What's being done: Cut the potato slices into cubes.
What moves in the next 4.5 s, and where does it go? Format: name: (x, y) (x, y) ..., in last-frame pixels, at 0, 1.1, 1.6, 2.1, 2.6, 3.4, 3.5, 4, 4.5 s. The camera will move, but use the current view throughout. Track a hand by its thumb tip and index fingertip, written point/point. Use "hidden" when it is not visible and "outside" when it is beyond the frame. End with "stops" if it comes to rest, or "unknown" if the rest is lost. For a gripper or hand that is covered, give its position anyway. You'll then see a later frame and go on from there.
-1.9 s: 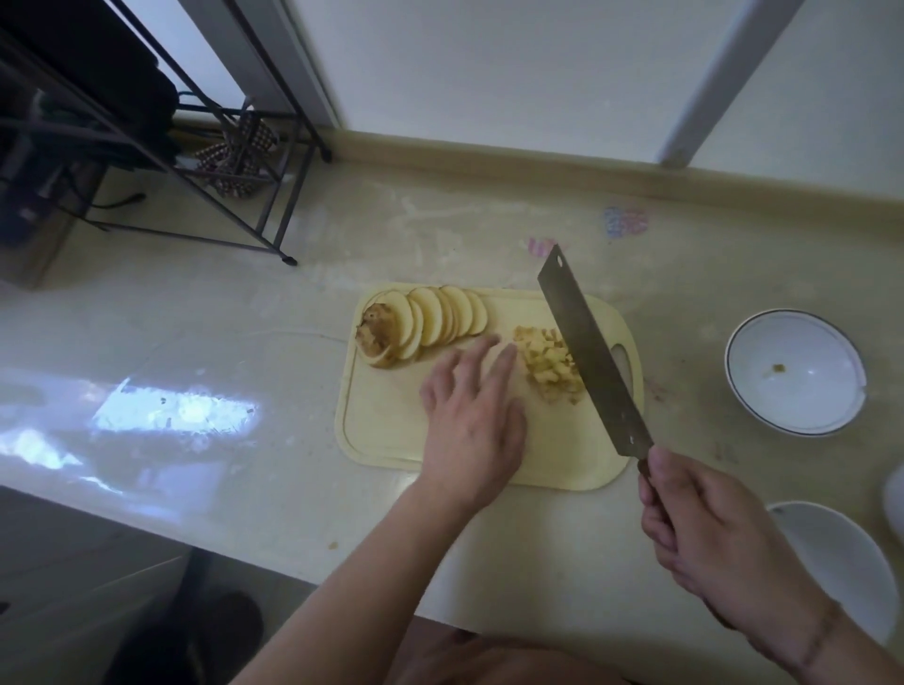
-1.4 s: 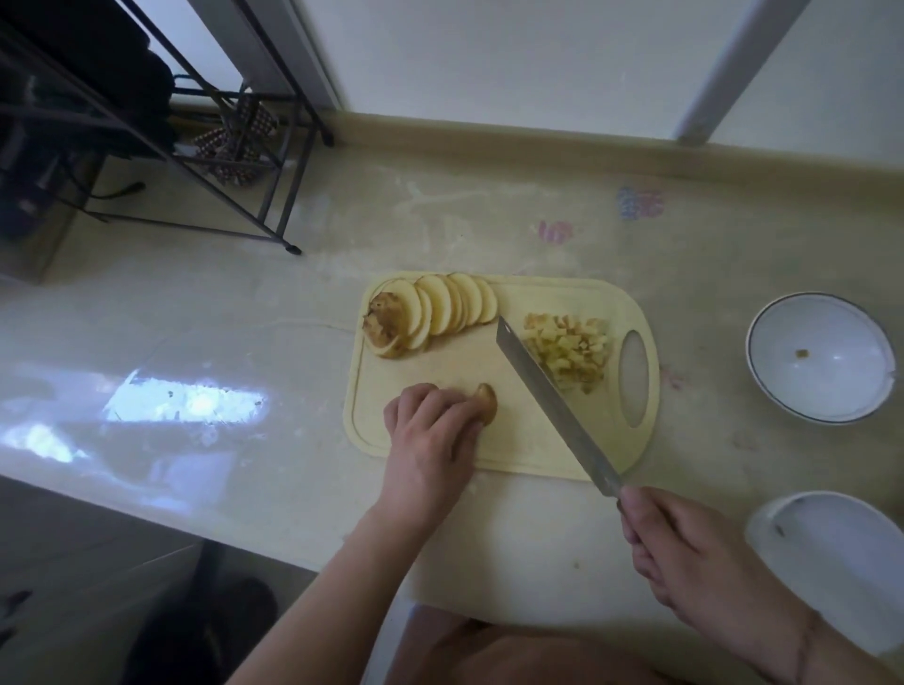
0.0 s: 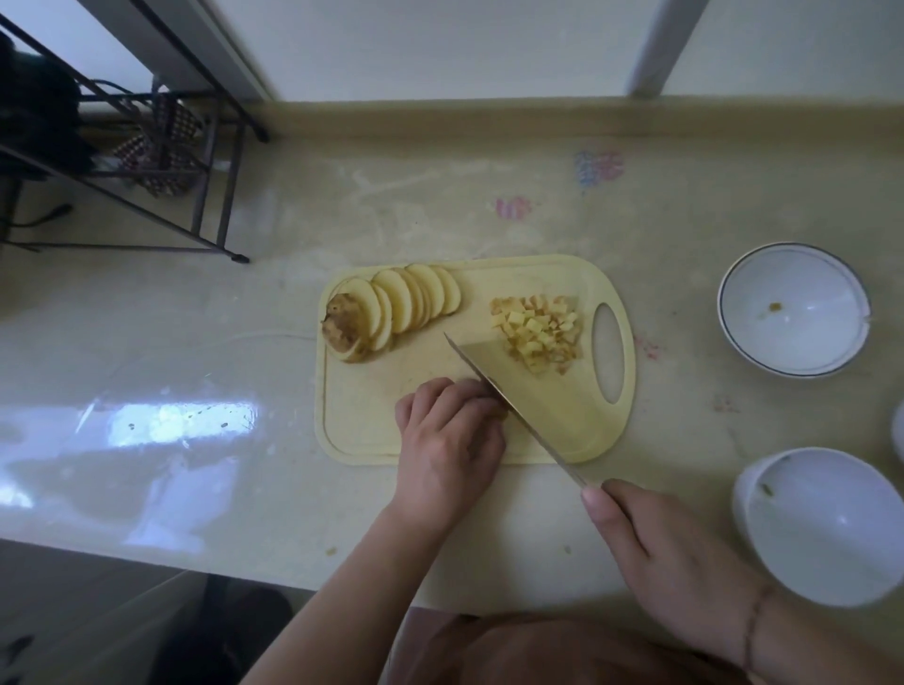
steel cleaver with wooden handle: (525, 419) (528, 442) (516, 401) (525, 444) (489, 409) (535, 467) (537, 468) (512, 503) (542, 507)
left hand: (490, 417)/(494, 406) (489, 416)/(483, 411) (485, 417)/(483, 417) (487, 420)/(479, 424) (487, 421)/(479, 424) (486, 403)/(496, 384) (496, 411)/(501, 393) (490, 447)/(485, 428) (498, 391)/(493, 386)
right hand: (599, 492)/(618, 536) (607, 513)/(630, 557) (592, 472)/(611, 519) (612, 526)/(640, 562) (562, 477)/(592, 520) (587, 510)/(628, 510) (607, 542)/(621, 516) (579, 549)/(625, 552) (729, 657)/(651, 550)

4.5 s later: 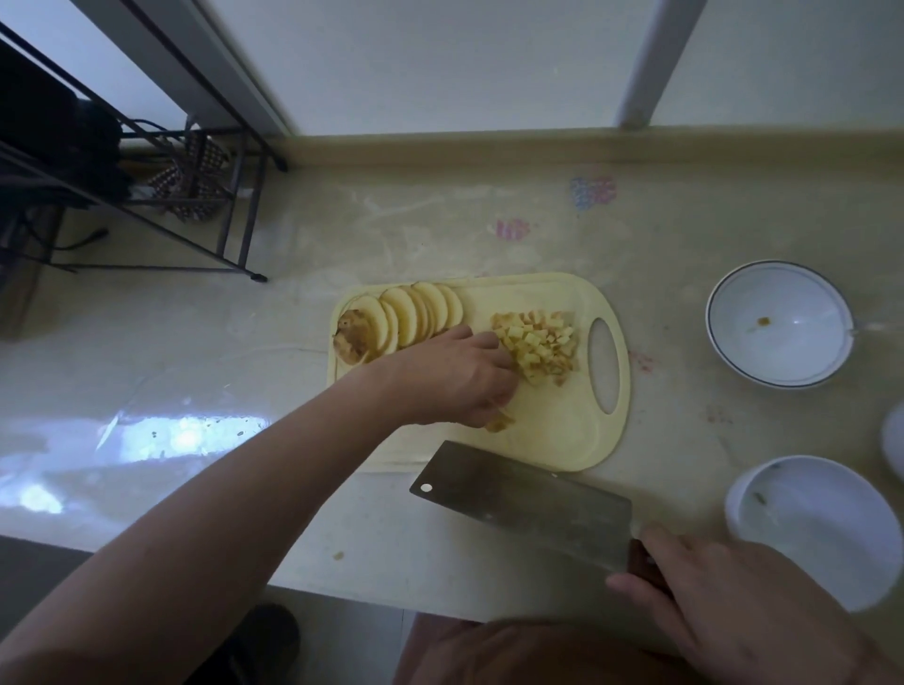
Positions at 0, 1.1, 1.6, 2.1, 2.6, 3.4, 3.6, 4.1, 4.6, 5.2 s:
left hand: (498, 401)/(494, 397) (499, 385)/(514, 383) (504, 389)/(500, 391) (499, 399)/(497, 403) (496, 407)/(507, 404) (506, 394)/(512, 393) (504, 392)/(507, 398) (500, 407)/(491, 411) (511, 414)/(506, 408) (503, 399)/(510, 399)
right hand: (704, 644)/(643, 553) (698, 623)/(629, 544) (693, 621)/(634, 548) (693, 621)/(633, 547) (684, 618)/(639, 553) (687, 620)/(637, 552) (694, 621)/(632, 548) (688, 624)/(640, 551) (688, 617)/(637, 551) (683, 617)/(640, 552)

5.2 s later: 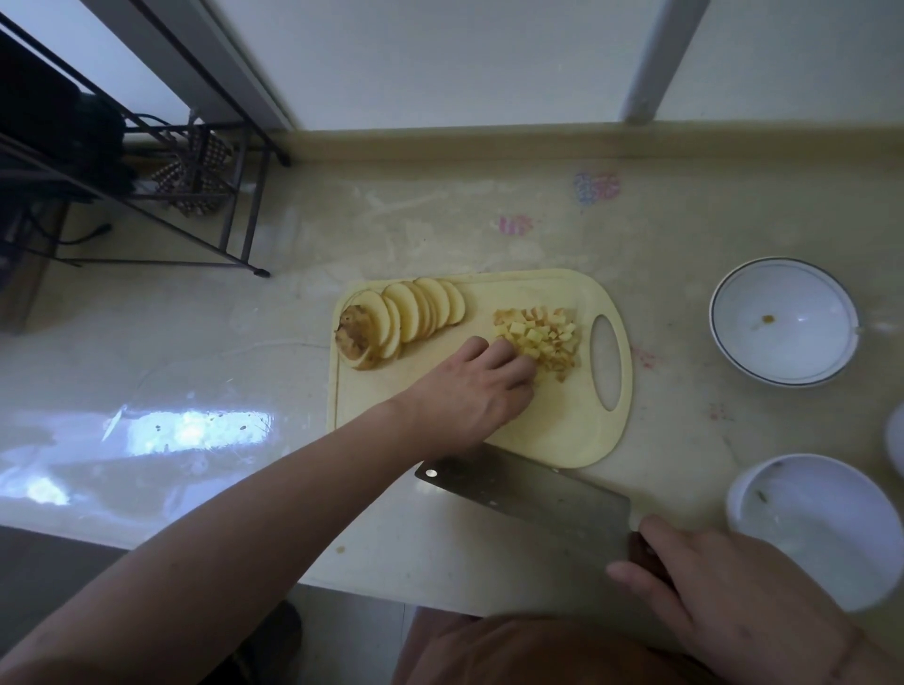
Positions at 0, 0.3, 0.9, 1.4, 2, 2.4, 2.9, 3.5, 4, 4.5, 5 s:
steel cleaver with wooden handle: (538, 500) (538, 501) (610, 502) (590, 445) (495, 439) (526, 406) (503, 413) (509, 423) (531, 440) (514, 408) (523, 442)
potato slice with brown skin: hidden hidden (493, 406) (489, 407) (473, 406) (463, 406) (475, 404) stops
left hand: (504, 395)/(511, 395) (508, 395)/(512, 401) (476, 410)/(487, 373) (488, 409)/(486, 400) (466, 400)/(466, 399) (449, 404)/(461, 393) (464, 409)/(473, 401) (475, 407)/(481, 407) (475, 403)/(479, 405) (469, 411)/(472, 407) (469, 412)/(475, 408)
right hand: (682, 613)/(639, 548) (688, 625)/(639, 552) (723, 565)/(698, 595) (686, 541)/(685, 557) (549, 509)/(577, 548) (584, 477)/(593, 512) (560, 478)/(586, 524) (577, 487)/(613, 529) (601, 496)/(635, 542) (584, 468)/(613, 515) (603, 508)/(644, 547)

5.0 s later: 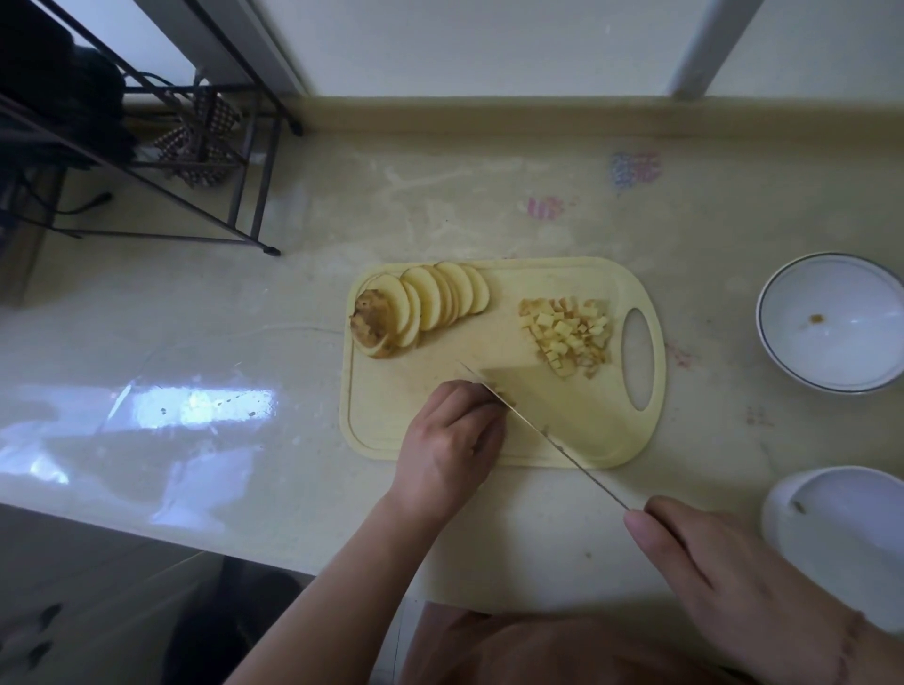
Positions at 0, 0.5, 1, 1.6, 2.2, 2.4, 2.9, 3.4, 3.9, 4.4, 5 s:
steel cleaver with wooden handle: (554, 443) (546, 411) (543, 444) (536, 409) (526, 443) (520, 438) (570, 391) (595, 362) (592, 392) (596, 413) (571, 426)
left hand: (491, 406)/(497, 402) (493, 407)/(493, 405) (482, 408)/(488, 404) (484, 408)/(486, 406) (478, 411)/(479, 412) (480, 411)/(480, 411) (484, 406)/(482, 412) (541, 362)/(541, 363) (512, 361)/(509, 351) (550, 367)/(540, 346) (515, 296)/(497, 279)
right hand: (645, 521)/(680, 560) (631, 477)/(649, 522) (626, 516)/(662, 551) (618, 472)/(639, 520) (610, 519)/(648, 554) (590, 499)/(623, 542) (648, 457)/(676, 504) (687, 450)/(703, 484) (655, 460)/(710, 474) (641, 474)/(695, 477) (647, 487)/(698, 488)

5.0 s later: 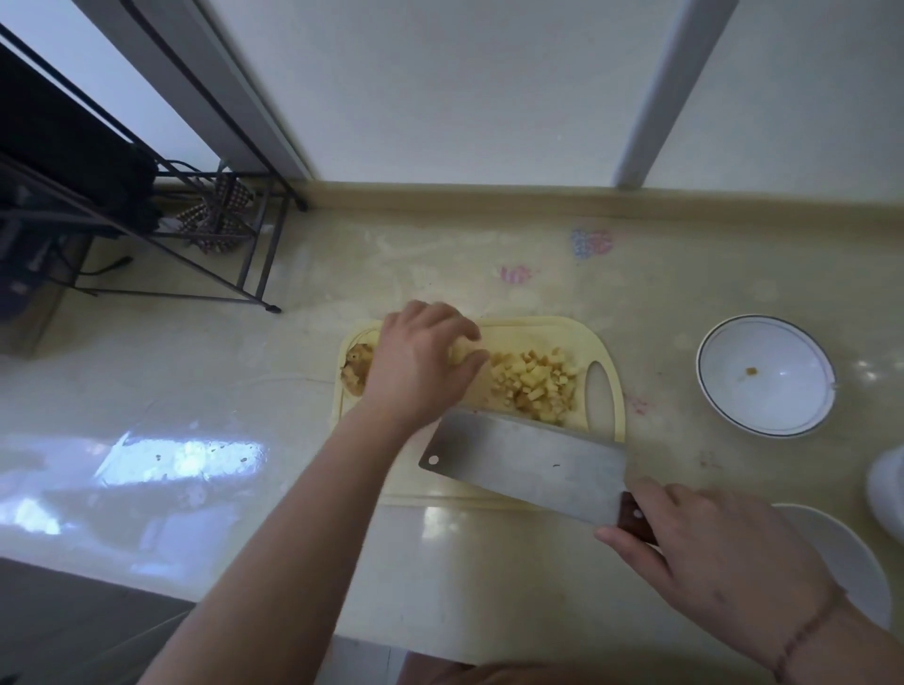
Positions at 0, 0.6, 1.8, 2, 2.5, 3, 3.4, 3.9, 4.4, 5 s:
steel cleaver with wooden handle: (537, 468) (540, 469) (534, 490) (530, 478) (546, 442) (518, 477) (519, 475) (509, 454) (512, 468) (504, 457)
round yellow potato slice: (446, 339) (453, 336) (415, 347) (377, 381) (452, 447) (472, 445) (479, 452) stops
left hand: (488, 351)/(472, 336) (474, 353)/(465, 310) (427, 365)/(396, 343) (389, 394)/(356, 384) (477, 464)/(445, 451) (487, 464)/(485, 460) (484, 461)/(483, 453) (484, 463)/(481, 447) (486, 464)/(474, 445) (486, 463)/(474, 446)
right hand: (602, 521)/(652, 525) (605, 523)/(648, 533) (657, 599)/(647, 554) (617, 550)/(636, 562) (607, 502)/(629, 555) (586, 549)/(612, 587) (593, 543)/(608, 572) (574, 507)/(604, 560) (586, 533)/(623, 578) (572, 515)/(598, 562)

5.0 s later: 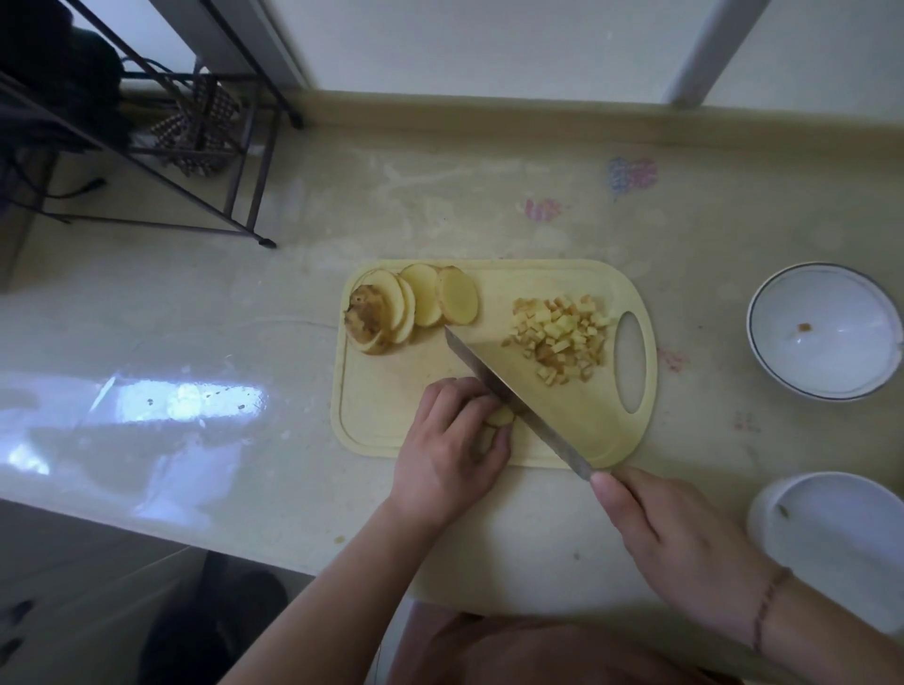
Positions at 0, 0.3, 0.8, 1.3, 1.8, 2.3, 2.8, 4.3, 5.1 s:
steel cleaver with wooden handle: (527, 414) (535, 426) (522, 430) (525, 425) (523, 441) (518, 422) (525, 449) (511, 469) (539, 502)
left hand: (502, 418)/(490, 399) (499, 422)/(483, 407) (497, 419)/(486, 402) (492, 424)/(485, 419) (490, 422)/(485, 419) (482, 421)/(478, 424) (481, 422)/(482, 419) (468, 437)/(511, 399) (470, 405)/(510, 365)
right hand: (604, 480)/(625, 527) (617, 503)/(644, 548) (596, 503)/(623, 543) (605, 501)/(639, 546) (599, 505)/(628, 552) (599, 492)/(627, 539) (597, 517)/(633, 558) (573, 512)/(621, 521) (630, 561)/(674, 560)

